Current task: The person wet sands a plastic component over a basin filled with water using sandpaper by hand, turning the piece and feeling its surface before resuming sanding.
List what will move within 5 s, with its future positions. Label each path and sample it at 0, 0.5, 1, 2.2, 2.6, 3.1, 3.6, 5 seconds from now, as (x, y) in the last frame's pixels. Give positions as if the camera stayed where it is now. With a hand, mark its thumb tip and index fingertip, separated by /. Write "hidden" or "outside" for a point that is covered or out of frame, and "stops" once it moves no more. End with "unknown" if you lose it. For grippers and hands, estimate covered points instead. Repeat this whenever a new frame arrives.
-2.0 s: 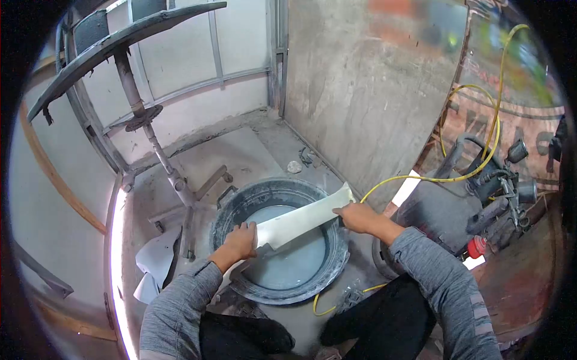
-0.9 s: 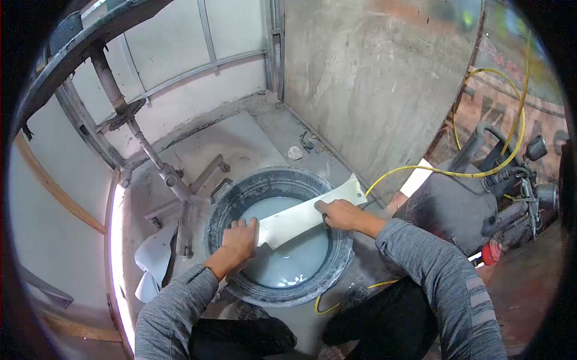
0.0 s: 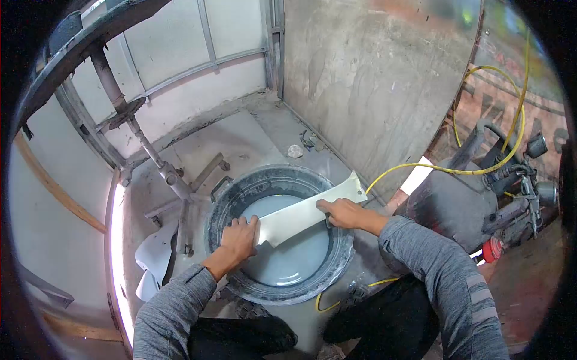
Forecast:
long white plastic panel: (276, 229) (276, 228) (274, 229) (289, 236) (288, 235) (291, 229) (291, 227) (292, 220)
small dark sandpaper piece: (327, 216) (328, 216) (328, 215) (328, 199) (339, 189) (341, 190) (336, 193) (341, 189)
left hand: (252, 251)/(252, 221) (253, 252)/(254, 221) (251, 247)/(253, 219) (279, 258)/(271, 222) (280, 258)/(271, 221) (282, 252)/(274, 212) (281, 250)/(276, 212) (280, 242)/(276, 203)
right hand: (332, 217)/(319, 203) (333, 215)/(319, 202) (332, 215)/(318, 203) (331, 213)/(326, 207) (336, 201)/(336, 198) (338, 201)/(334, 195) (334, 213)/(334, 209) (338, 201)/(336, 196)

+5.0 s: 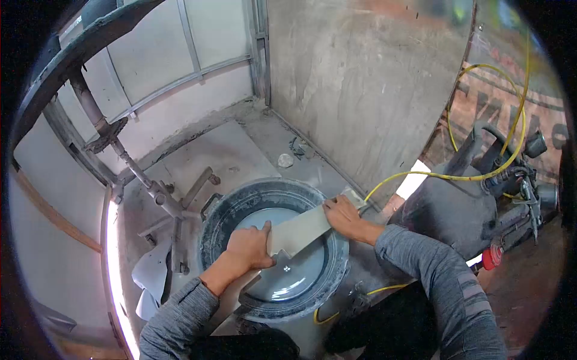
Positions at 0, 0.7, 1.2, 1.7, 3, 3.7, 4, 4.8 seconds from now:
long white plastic panel: (284, 238) (283, 238) (277, 243) (278, 243) (280, 240) (274, 232) (282, 214) (319, 151)
small dark sandpaper piece: (333, 202) (310, 214) (290, 223) (289, 228) (300, 213) (291, 213) (299, 197) (367, 164)
left hand: (272, 263)/(265, 223) (270, 263)/(265, 224) (271, 267)/(263, 228) (271, 268)/(263, 229) (271, 266)/(265, 225) (266, 259)/(258, 215) (268, 241)/(267, 195) (301, 136)/(340, 119)
right hand: (331, 215)/(328, 209) (334, 211)/(331, 202) (296, 238)/(287, 225) (293, 239)/(288, 231) (308, 226)/(299, 214) (304, 223)/(292, 205) (312, 208)/(298, 189) (353, 164)/(354, 158)

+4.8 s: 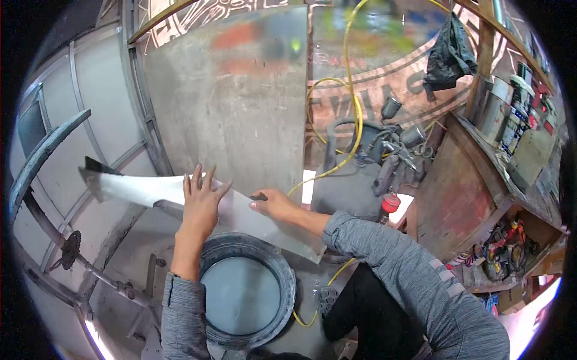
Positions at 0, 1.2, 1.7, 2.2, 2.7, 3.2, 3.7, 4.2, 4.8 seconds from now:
long white plastic panel: (225, 205) (248, 184) (237, 192) (228, 194) (226, 197) (220, 200) (222, 201) (220, 204) (210, 212)
left hand: (210, 201)/(228, 181) (246, 197)/(236, 188) (236, 202)/(223, 197) (228, 205)/(216, 199) (226, 210)/(209, 200) (220, 212)/(206, 203) (220, 210)/(208, 201) (225, 212)/(210, 208) (207, 214)/(198, 213)
right hand: (249, 203)/(250, 198) (275, 208)/(262, 192) (262, 212)/(254, 195) (256, 222)/(247, 203) (253, 226)/(244, 208) (249, 230)/(240, 212) (261, 219)/(245, 201) (254, 220)/(236, 204) (259, 236)/(238, 226)

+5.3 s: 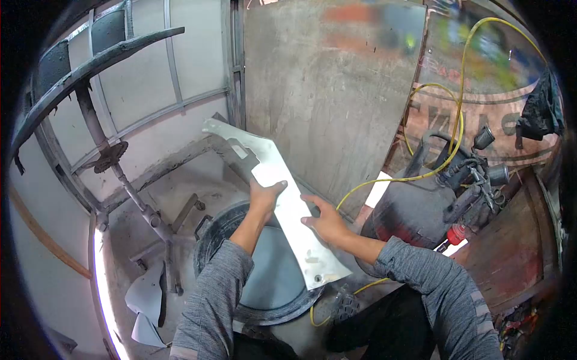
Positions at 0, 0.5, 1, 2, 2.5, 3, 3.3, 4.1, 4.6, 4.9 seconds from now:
long white plastic panel: (275, 175) (291, 174) (279, 170) (288, 165) (286, 159) (286, 159) (286, 164) (287, 183) (290, 211) (291, 211)
small dark sandpaper piece: hidden (319, 196) (308, 199) (319, 198) (318, 197) (318, 197) (317, 198) (313, 203) (309, 214) (311, 216)
left hand: (284, 182)/(271, 173) (312, 231)/(297, 212) (297, 251)/(285, 226) (302, 252)/(294, 219) (299, 250)/(293, 218) (302, 251)/(296, 220) (301, 251)/(294, 219) (304, 244)/(298, 233) (286, 247)/(294, 249) (283, 248)/(287, 244)
right hand: (303, 217)/(302, 196) (311, 200)/(312, 187) (301, 203)/(301, 189) (312, 198)/(312, 182) (310, 196)/(310, 180) (311, 199)/(310, 182) (310, 199)/(309, 184) (308, 205)/(309, 191) (301, 218)/(306, 207) (302, 220)/(306, 209)

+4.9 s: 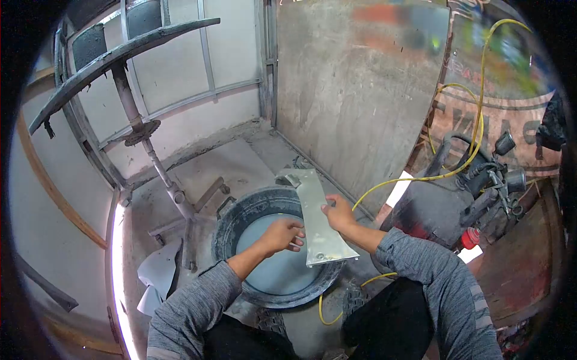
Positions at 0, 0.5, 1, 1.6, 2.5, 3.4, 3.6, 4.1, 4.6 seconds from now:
long white plastic panel: (312, 197) (312, 197) (311, 197) (311, 197) (314, 198) (355, 168) (364, 166) stops
small dark sandpaper piece: (331, 203) (331, 203) (331, 202) (330, 202) (330, 205) (375, 188) (384, 192) (387, 194) (384, 197)
left hand: (300, 231)/(304, 228) (298, 227)/(298, 227) (325, 238)/(313, 243) (315, 235)/(310, 241) (314, 233)/(306, 240) (352, 215)/(346, 220) (362, 220)/(353, 221) (363, 227)/(355, 220) (369, 237)/(356, 226)
right hand: (321, 206)/(327, 197) (322, 206)/(327, 198) (322, 206)/(327, 198) (321, 206)/(326, 198) (322, 208)/(327, 200) (363, 190)/(368, 181) (374, 192)/(377, 182) (376, 193)/(380, 181) (374, 199)/(378, 188)

